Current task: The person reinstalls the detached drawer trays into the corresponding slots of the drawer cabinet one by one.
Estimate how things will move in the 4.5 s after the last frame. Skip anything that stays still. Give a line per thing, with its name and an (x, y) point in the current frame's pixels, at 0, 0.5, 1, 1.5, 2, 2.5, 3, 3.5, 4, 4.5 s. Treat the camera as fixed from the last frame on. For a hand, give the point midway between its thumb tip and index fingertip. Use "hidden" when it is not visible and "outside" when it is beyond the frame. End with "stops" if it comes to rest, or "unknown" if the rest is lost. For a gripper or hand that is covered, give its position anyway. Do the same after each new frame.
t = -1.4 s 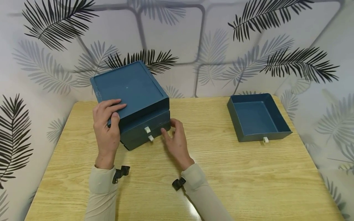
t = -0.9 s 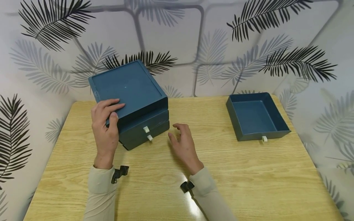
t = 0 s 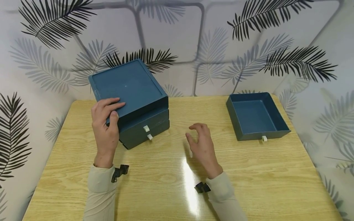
blue drawer tray with white knob: (257, 117) (257, 117) (257, 117) (257, 117) (257, 117) (257, 117) (257, 116) (247, 118) stops
right hand: (188, 130) (199, 130) (210, 130) (218, 131) (223, 131) (229, 132) (230, 132) (219, 132) (214, 132) (224, 131)

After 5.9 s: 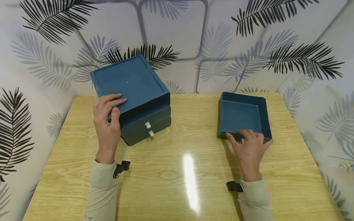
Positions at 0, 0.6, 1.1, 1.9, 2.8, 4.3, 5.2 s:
blue drawer tray with white knob: (244, 117) (243, 117) (243, 118) (237, 118) (226, 120) (211, 123) (207, 122)
right hand: (228, 132) (237, 130) (242, 133) (237, 138) (230, 140) (221, 143) (219, 144)

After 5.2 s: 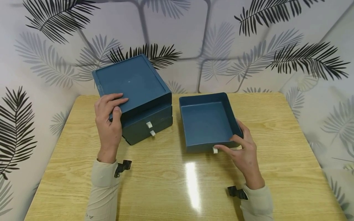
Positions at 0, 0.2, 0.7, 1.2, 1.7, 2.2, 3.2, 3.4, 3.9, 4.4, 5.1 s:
blue drawer tray with white knob: (209, 122) (209, 122) (207, 122) (206, 122) (206, 122) (207, 123) (208, 128) (207, 128) (204, 129) (200, 131) (196, 132)
right hand: (221, 144) (220, 145) (219, 146) (219, 146) (219, 147) (219, 149) (221, 155) (220, 156) (218, 157) (215, 158) (212, 159)

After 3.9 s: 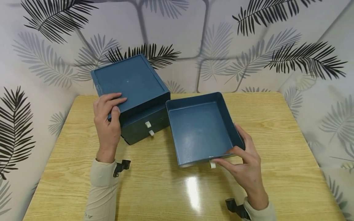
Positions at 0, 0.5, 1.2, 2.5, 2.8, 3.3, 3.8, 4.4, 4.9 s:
blue drawer tray with white knob: (203, 129) (199, 131) (194, 131) (184, 132) (183, 130) (179, 131) (173, 134) (167, 137) (163, 138)
right hand: (216, 156) (214, 157) (211, 159) (202, 160) (201, 159) (197, 158) (193, 161) (190, 163) (188, 164)

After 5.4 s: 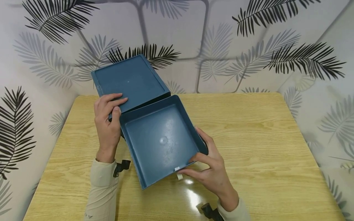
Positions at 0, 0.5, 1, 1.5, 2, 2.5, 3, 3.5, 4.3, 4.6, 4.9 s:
blue drawer tray with white knob: (162, 139) (162, 141) (161, 141) (161, 141) (159, 140) (158, 140) (160, 138) (158, 138) (154, 132) (153, 130) (152, 128)
right hand: (185, 165) (185, 166) (185, 166) (184, 166) (184, 166) (183, 164) (184, 162) (182, 163) (177, 157) (177, 154) (175, 149)

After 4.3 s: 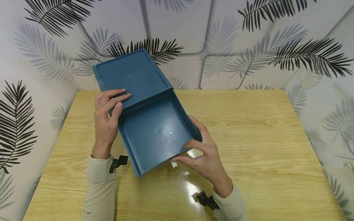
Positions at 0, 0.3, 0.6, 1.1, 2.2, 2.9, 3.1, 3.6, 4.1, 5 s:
blue drawer tray with white knob: (156, 129) (155, 127) (154, 125) (151, 121) (150, 119) (149, 117) (148, 116) (147, 114) (146, 111) (144, 107)
right hand: (180, 154) (179, 151) (177, 146) (176, 129) (176, 124) (176, 122) (175, 122) (174, 118) (173, 116) (172, 108)

